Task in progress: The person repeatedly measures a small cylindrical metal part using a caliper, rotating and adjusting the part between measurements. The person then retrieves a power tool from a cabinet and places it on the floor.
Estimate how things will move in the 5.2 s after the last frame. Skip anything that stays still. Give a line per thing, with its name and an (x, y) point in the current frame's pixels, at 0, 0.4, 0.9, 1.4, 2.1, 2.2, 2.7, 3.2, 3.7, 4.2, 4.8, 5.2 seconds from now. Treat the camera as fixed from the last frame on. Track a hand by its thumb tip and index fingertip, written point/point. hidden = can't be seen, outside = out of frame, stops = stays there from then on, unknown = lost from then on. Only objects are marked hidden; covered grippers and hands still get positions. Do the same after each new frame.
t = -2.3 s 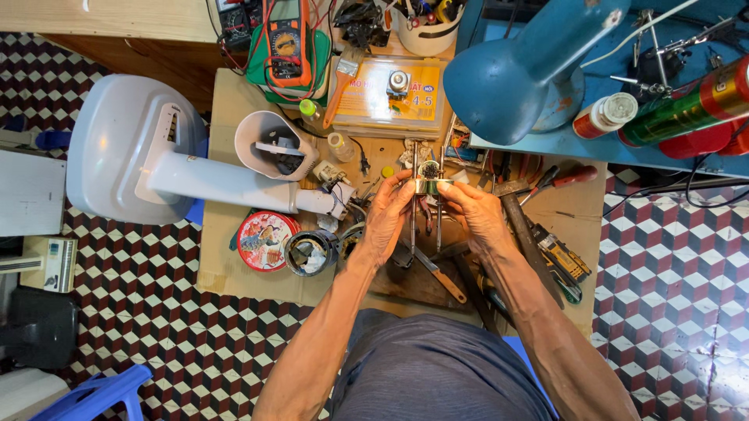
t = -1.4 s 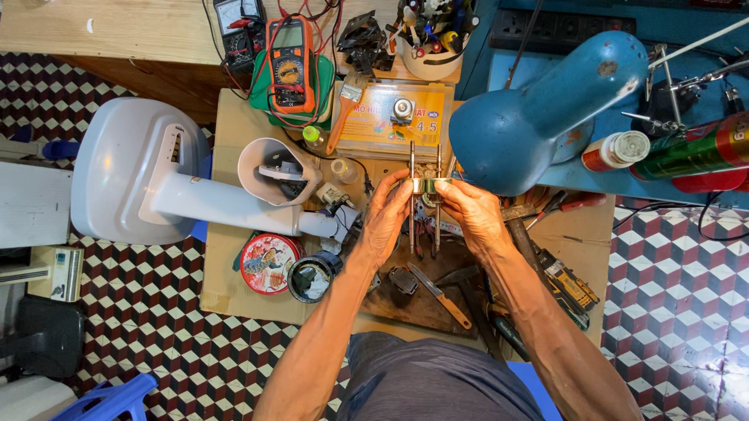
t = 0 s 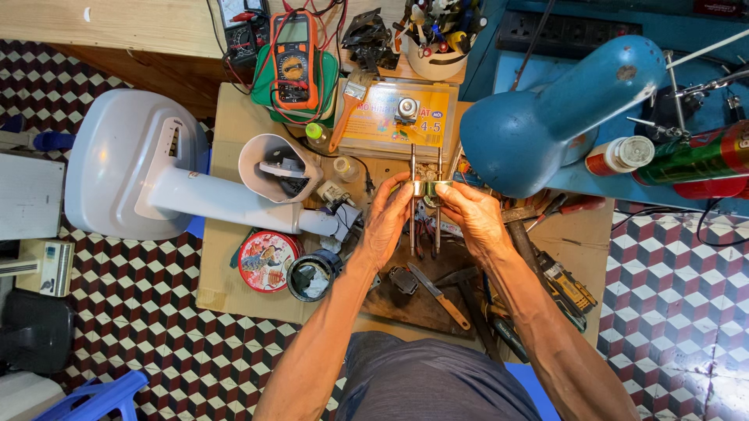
right hand: (444, 189)/(438, 183) (443, 191)/(438, 185) (448, 187)/(443, 180) (452, 188)/(446, 181) (456, 188)/(448, 183) (455, 189)/(447, 184) (456, 191)/(448, 185) (455, 192)/(446, 185) (457, 191)/(444, 187) stops

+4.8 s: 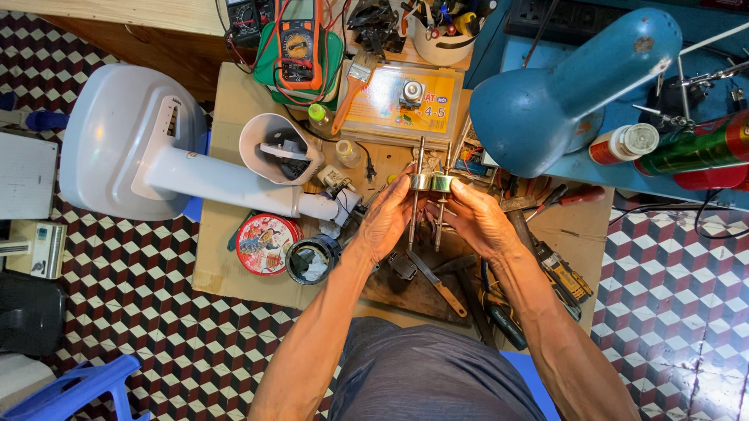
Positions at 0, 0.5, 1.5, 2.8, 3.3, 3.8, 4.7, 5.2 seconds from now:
silver motor rotor with long shaft: (419, 182) (418, 182) (415, 184) (424, 193) (423, 200) (431, 217) (478, 260) (469, 268)
green motor rotor with long shaft: (442, 184) (441, 183) (438, 185) (448, 196) (447, 206) (462, 231) stops
left hand: (403, 180)/(418, 168) (402, 180)/(416, 168) (399, 182)/(413, 167) (411, 188)/(427, 177) (410, 195)/(424, 197) (423, 214)/(428, 203) (436, 278)/(436, 255) (435, 271)/(436, 273)
right hand: (458, 184)/(440, 180) (457, 183)/(439, 179) (454, 184)/(436, 181) (463, 196)/(444, 192) (460, 207)/(445, 207) (468, 237)/(482, 222) (463, 260)/(486, 248) (456, 269)/(479, 254)

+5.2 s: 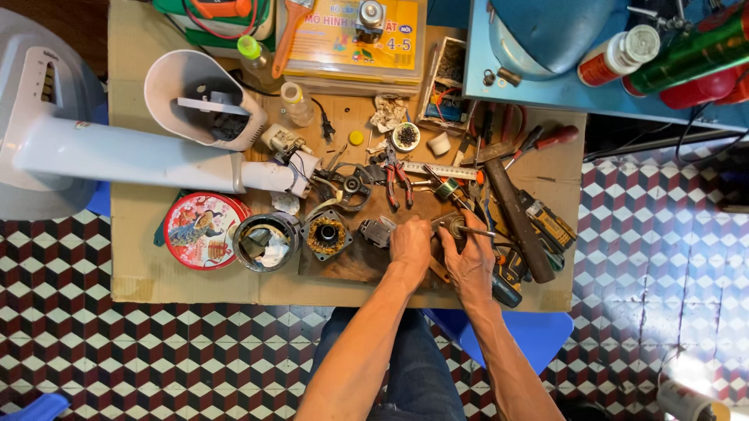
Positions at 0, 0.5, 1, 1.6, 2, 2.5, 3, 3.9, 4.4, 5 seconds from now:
silver motor rotor with long shaft: (458, 228) (552, 228) (487, 222) (456, 195) (421, 167) (410, 156) (426, 160) (418, 154) stops
green motor rotor with long shaft: (446, 189) (446, 189) (446, 189) (446, 189) (446, 189) (446, 189) (460, 186) (441, 152) stops
left hand: (425, 232)/(426, 233) (420, 235)/(424, 238) (423, 233)/(423, 235) (433, 204)/(441, 191) (408, 174)/(421, 172) (396, 155)/(407, 154) (422, 165)/(419, 144) (414, 152)/(413, 143) (411, 153)/(409, 140) (412, 150)/(411, 134)
right hand: (445, 231)/(465, 212) (531, 226)/(548, 218) (483, 219)/(492, 207) (466, 195)/(453, 183) (427, 203)/(438, 166) (465, 193)/(476, 177) (453, 197)/(469, 182) (452, 151)/(438, 147) (448, 150)/(436, 143) (448, 148)/(439, 133)

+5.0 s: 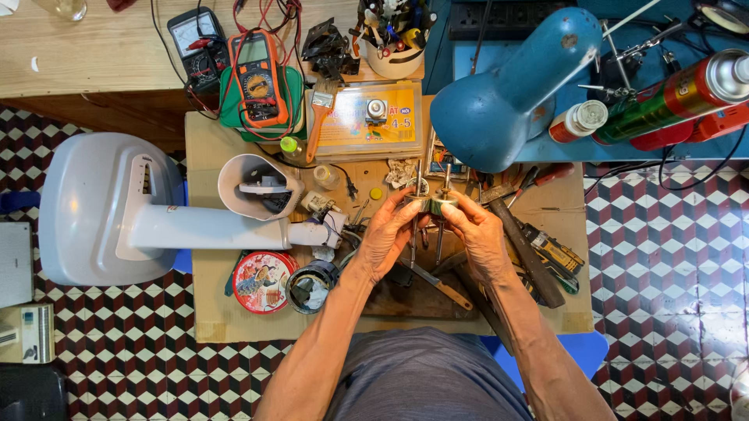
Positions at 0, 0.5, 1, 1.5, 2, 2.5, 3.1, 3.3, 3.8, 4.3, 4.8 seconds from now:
silver motor rotor with long shaft: (419, 205) (421, 199) (426, 179) (425, 183) (424, 183) (424, 183) (422, 182) (421, 184) (420, 186) (415, 188) (412, 190)
green motor rotor with long shaft: (441, 207) (443, 202) (447, 185) (447, 189) (445, 189) (445, 188) (441, 188) (442, 189) (440, 190) (434, 190) (433, 192)
left hand: (413, 206)/(415, 189) (418, 199)/(419, 183) (423, 179)/(423, 168) (425, 184)/(422, 171) (425, 185)/(421, 173) (422, 183)/(420, 173) (421, 184)/(416, 174) (420, 186)/(416, 175) (419, 188)/(413, 175) (414, 189)/(409, 176) (411, 192)/(406, 178)
right hand: (448, 208)/(441, 191) (450, 201)/(443, 187) (457, 186)/(447, 178) (462, 191)/(446, 187) (460, 191)/(442, 187) (458, 189)/(441, 187) (456, 190)/(439, 186) (455, 190)/(439, 187) (454, 190)/(436, 187) (448, 188)/(430, 187) (445, 192)/(430, 186)

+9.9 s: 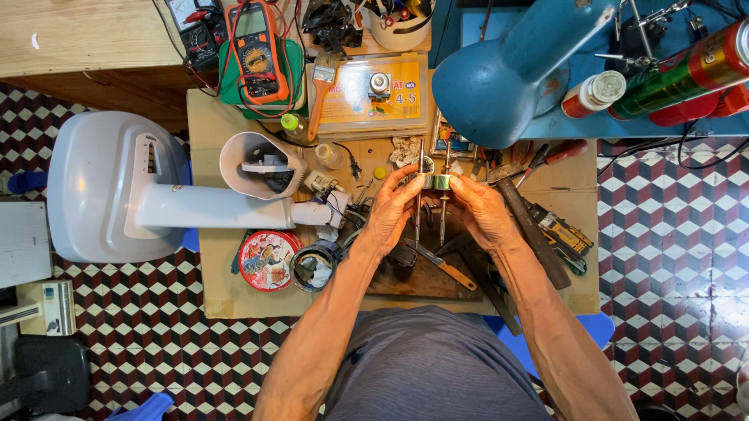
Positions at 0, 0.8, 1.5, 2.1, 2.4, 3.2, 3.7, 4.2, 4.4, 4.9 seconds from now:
silver motor rotor with long shaft: (421, 181) (424, 184) (424, 186) (425, 186) (425, 188) (424, 187) (425, 186) (409, 190) (398, 193) (403, 188)
green motor rotor with long shaft: (442, 182) (444, 184) (444, 185) (445, 186) (445, 188) (444, 188) (445, 188) (449, 205) (441, 208) (441, 208)
left hand: (419, 183)/(417, 169) (421, 185)/(420, 173) (421, 189)/(419, 176) (423, 188)/(422, 175) (423, 188)/(421, 176) (421, 189)/(420, 175) (422, 189)/(421, 175) (407, 187)/(409, 178) (407, 189)/(409, 183) (428, 200)/(412, 189)
right hand: (456, 181)/(441, 175) (458, 183)/(442, 179) (459, 185)/(443, 181) (462, 186)/(444, 183) (461, 187)/(444, 183) (459, 188)/(443, 184) (459, 187)/(443, 184) (436, 208)/(451, 202) (449, 208)/(460, 199) (446, 261)/(457, 252)

